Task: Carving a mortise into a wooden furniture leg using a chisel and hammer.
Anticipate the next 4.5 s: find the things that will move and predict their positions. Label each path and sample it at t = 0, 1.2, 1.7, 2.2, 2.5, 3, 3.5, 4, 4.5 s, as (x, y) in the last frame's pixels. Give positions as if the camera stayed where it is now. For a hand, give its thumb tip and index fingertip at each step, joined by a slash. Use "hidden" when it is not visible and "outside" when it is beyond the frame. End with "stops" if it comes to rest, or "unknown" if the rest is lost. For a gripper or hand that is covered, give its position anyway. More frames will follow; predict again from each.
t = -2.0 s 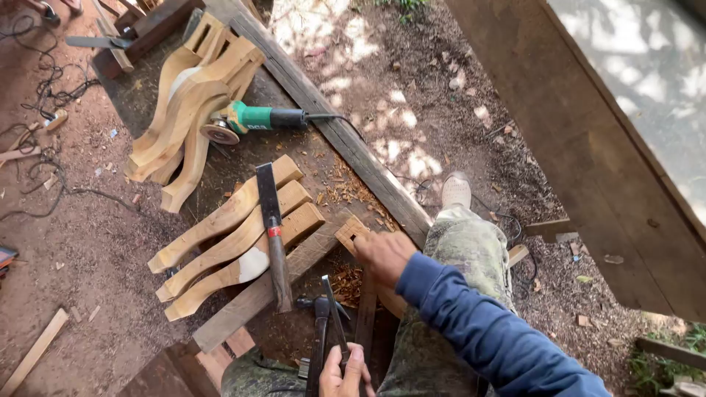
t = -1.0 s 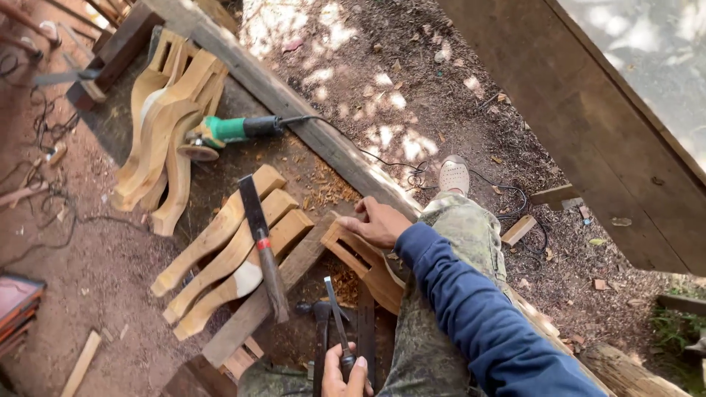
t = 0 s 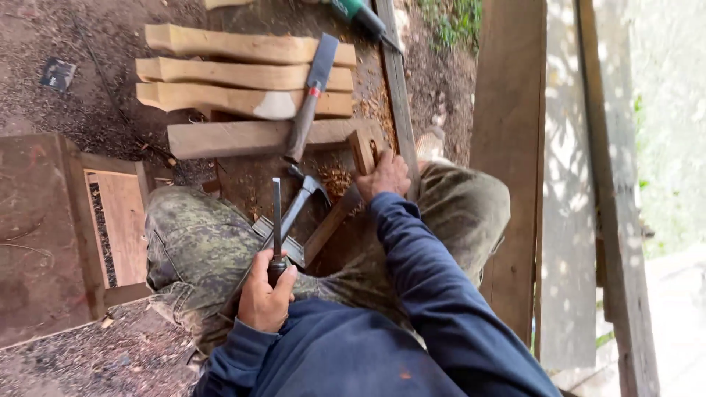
narrow chisel with round wooden handle: (277, 238) (275, 227) (343, 199) (499, 130) (507, 125) (490, 147) (490, 147) (488, 147) (475, 153)
claw hammer: (296, 206) (296, 206) (296, 206) (313, 198) (315, 198) (321, 195) (321, 194) (322, 193) (344, 194)
curved wooden leg with open mortise slots: (368, 163) (430, 139) (437, 140) stops
left hand: (293, 268)/(286, 253) (281, 261)/(261, 243) (287, 243)/(268, 227) (295, 230)/(277, 198) (300, 226)/(280, 203) (305, 222)/(287, 199) (304, 220)/(286, 199) (308, 220)/(289, 198) (327, 222)/(310, 193)
right hand: (353, 171)/(383, 155) (419, 149)/(424, 142) (377, 208)/(361, 191) (485, 133)/(483, 123) (491, 121)/(490, 125) (472, 136)/(471, 143) (473, 137)/(470, 145) (470, 136)/(466, 145) (452, 148)/(454, 151)

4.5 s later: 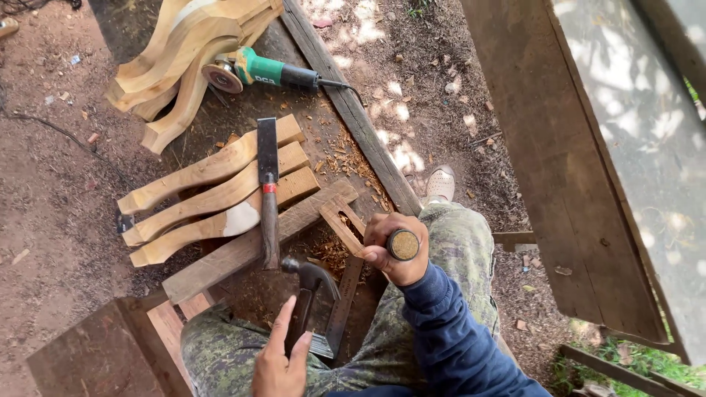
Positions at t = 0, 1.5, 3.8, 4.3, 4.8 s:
narrow chisel with round wooden handle: (399, 244) (389, 241) (344, 229) (314, 206) (376, 204)
claw hammer: (301, 311) (401, 330) hidden (287, 349) (293, 306)
left hand: (305, 333)/(285, 304) (360, 373)/(366, 307) unknown
right hand: (364, 256)/(379, 246) (358, 246)/(373, 243) (327, 242)/(337, 235) (290, 217)/(299, 219) (357, 227)/(352, 218)

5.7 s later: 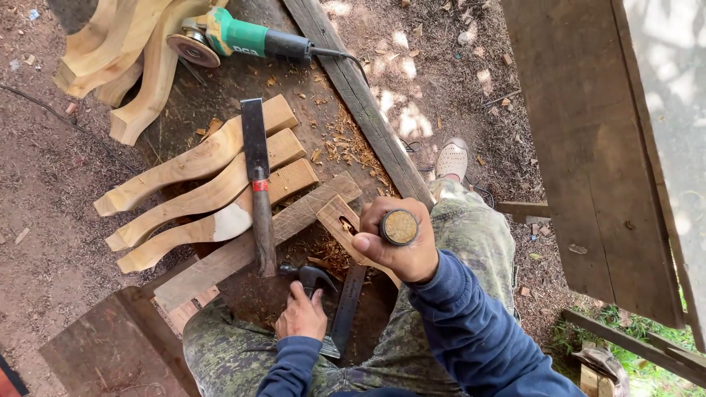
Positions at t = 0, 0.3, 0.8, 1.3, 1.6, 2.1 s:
narrow chisel with round wooden handle: (395, 227) (393, 232) (396, 252) (381, 257) hidden hidden
claw hammer: (307, 293) (308, 290) (310, 313) (373, 351) (366, 339) (361, 327)
left hand: (318, 289)/(297, 288) (318, 288)/(298, 285) (315, 324)/(298, 295) (371, 375)/(380, 304) (373, 357)/(381, 291) (366, 372)/(364, 301)
right hand: (355, 243)/(373, 242) (352, 241)/(368, 244) (358, 251)/(371, 257) (358, 253)/(366, 251) (356, 249)/(359, 222) (349, 250)/(361, 255)

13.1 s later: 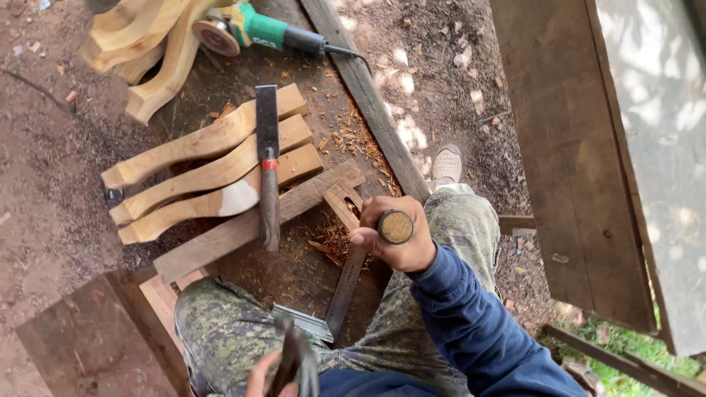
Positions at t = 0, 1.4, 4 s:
claw hammer: (291, 364) (398, 290) (295, 260)
left hand: (277, 382)/(279, 358) (399, 331)/(411, 267) (302, 285)/(287, 258)
right hand: (352, 238)/(370, 233) (361, 233)/(372, 239) (367, 208)/(372, 216)

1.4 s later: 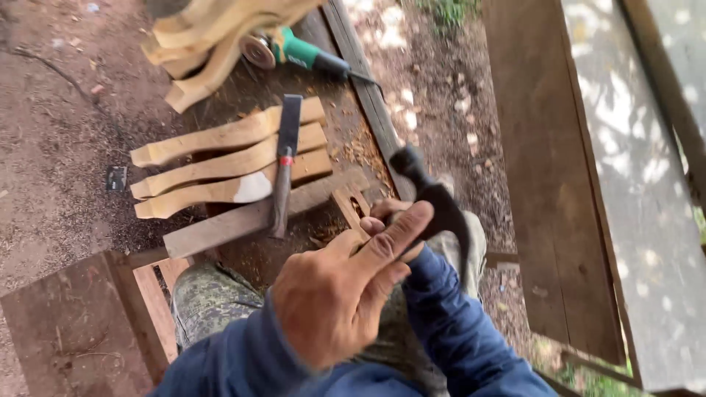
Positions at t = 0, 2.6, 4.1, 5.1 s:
narrow chisel with round wooden handle: (395, 224) (395, 223) (426, 190) (409, 196)
claw hammer: (406, 234) (291, 267) (297, 261) (329, 251)
left hand: (402, 274)/(419, 208) (295, 292)/(283, 264) (307, 272)/(286, 246) (330, 266)/(318, 228)
right hand: (364, 229)/(374, 235) (368, 215)/(373, 223) (397, 193)/(409, 199) (375, 199)/(387, 205)

